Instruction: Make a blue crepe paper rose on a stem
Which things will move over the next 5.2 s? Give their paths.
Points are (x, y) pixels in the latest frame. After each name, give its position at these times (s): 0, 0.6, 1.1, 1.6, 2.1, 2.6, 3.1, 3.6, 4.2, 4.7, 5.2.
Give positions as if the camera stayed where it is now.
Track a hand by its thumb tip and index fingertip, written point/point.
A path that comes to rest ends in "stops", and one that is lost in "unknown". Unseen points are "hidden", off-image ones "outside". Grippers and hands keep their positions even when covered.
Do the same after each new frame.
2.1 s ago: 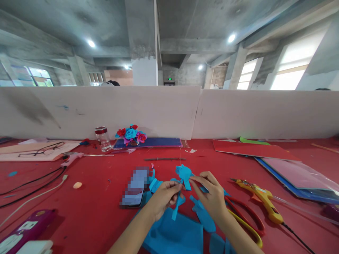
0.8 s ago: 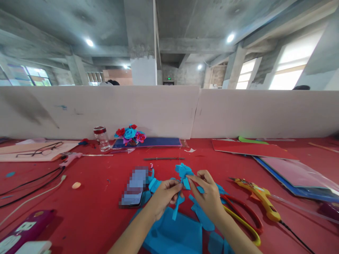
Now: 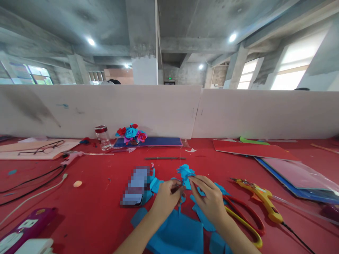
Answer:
blue crepe paper rose on a stem: (185, 173) (186, 173) (187, 172) (181, 181) (180, 182) (180, 182) (177, 184) (178, 180) (183, 172) stops
left hand: (187, 186)/(185, 190) (186, 187)/(188, 190) (186, 185)/(187, 191) (178, 185)/(178, 195) (175, 186)/(175, 193) (174, 186)/(174, 192) (174, 186)/(173, 191) (177, 182)/(177, 190) (188, 186)/(186, 193) (190, 188)/(185, 194) (191, 189)/(185, 194)
right hand: (193, 185)/(187, 180) (193, 181)/(192, 181) (194, 182)/(192, 182) (198, 181)/(193, 183) (193, 184)/(191, 187) (193, 183)/(192, 187) (191, 183)/(190, 188) (195, 179)/(191, 191) (191, 191)/(184, 178) (190, 190)/(184, 177) (193, 187)/(186, 180)

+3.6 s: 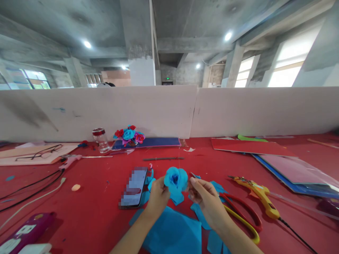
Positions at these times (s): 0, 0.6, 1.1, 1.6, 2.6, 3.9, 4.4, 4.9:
blue crepe paper rose on a stem: (175, 180) (181, 171) (180, 172) (181, 173) (176, 169) (178, 169) (177, 168) (180, 170)
yellow hot glue gun: (257, 190) (257, 190) (257, 190) (257, 190) (257, 190) (257, 190) (259, 191) (246, 191)
left hand: (175, 182)/(175, 190) (186, 186)/(183, 193) (187, 187)/(183, 193) (189, 188)/(183, 194) (182, 181)/(183, 187) (183, 183)/(184, 188) (180, 180)/(180, 186) (182, 182)/(181, 188)
right hand: (191, 179)/(188, 190) (188, 191)/(181, 178) (188, 190)/(182, 177) (190, 187)/(183, 179) (203, 178)/(200, 177) (188, 180)/(187, 188) (261, 202)/(276, 212) unknown

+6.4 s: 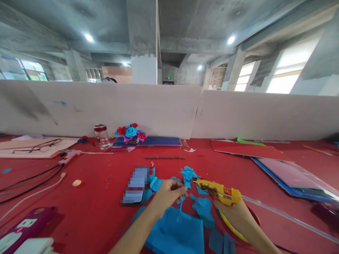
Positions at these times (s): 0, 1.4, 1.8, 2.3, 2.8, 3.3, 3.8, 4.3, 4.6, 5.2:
yellow hot glue gun: (221, 192) (225, 193) (223, 193) (222, 194) (221, 192) (221, 190) (225, 189) (225, 193) (223, 191) (232, 194)
right hand: (215, 199)/(212, 195) (212, 197)/(211, 195) (211, 197)/(208, 194) (210, 196)/(208, 192) (210, 196)/(210, 195) (210, 195)/(218, 208) (212, 193)/(218, 206) (211, 196)/(209, 192) (210, 193)/(208, 190) (215, 195)/(215, 192)

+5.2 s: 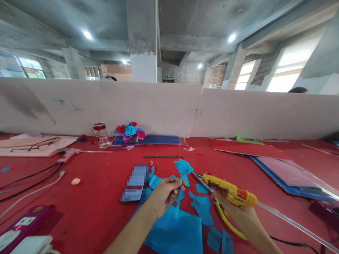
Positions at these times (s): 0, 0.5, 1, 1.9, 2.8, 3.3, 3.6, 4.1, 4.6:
left hand: (184, 181)/(184, 184) (188, 185)/(187, 192) (188, 186)/(188, 193) (188, 186)/(185, 192) (188, 187)/(186, 192) stops
right hand: (214, 193)/(213, 191) (215, 197)/(214, 196) (214, 198)/(214, 200) (216, 198)/(215, 200) (215, 198)/(215, 200) (217, 197)/(216, 200) (215, 196)/(214, 198) (215, 198)/(213, 198) (214, 198)/(213, 202)

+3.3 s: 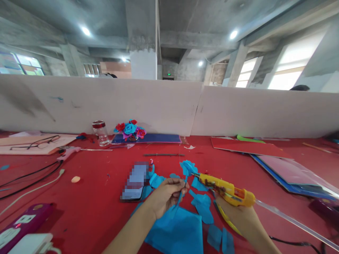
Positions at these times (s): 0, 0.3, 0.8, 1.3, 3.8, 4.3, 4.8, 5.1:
blue crepe paper rose on a stem: (188, 169) (188, 170) (189, 170) (188, 169) (168, 157) (171, 156) (183, 183) (181, 182)
yellow hot glue gun: (229, 190) (226, 190) (229, 193) (226, 192) (253, 186) stops
left hand: (187, 184)/(186, 188) (187, 184)/(186, 189) (188, 183)/(188, 188) (187, 183)/(187, 188) (177, 169)/(177, 168) (178, 171)/(178, 170) (178, 175)/(183, 182) (175, 176)/(181, 176)

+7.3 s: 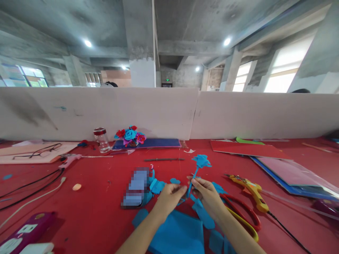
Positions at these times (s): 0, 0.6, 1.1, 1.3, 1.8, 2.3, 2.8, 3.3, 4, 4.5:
blue crepe paper rose on a stem: (201, 163) (196, 164) (192, 164) (192, 165) (195, 164) (197, 164) (198, 166) (203, 164) (208, 170) (216, 170)
left hand: (189, 187)/(190, 194) (192, 192)/(192, 197) (192, 198)/(192, 198) (190, 197)/(192, 203) (191, 200)/(190, 204) (189, 196)/(190, 197) (187, 196)/(189, 198) (188, 189)/(190, 195) (187, 192)/(188, 193) (187, 196)/(191, 194)
right hand: (192, 180)/(189, 178) (192, 181)/(188, 179) (192, 183)/(187, 181) (192, 184)/(187, 182) (192, 183)/(188, 184) (190, 182)/(187, 184) (189, 184)/(189, 191) (193, 181)/(191, 185) (192, 184)/(191, 188) (195, 184)/(197, 188)

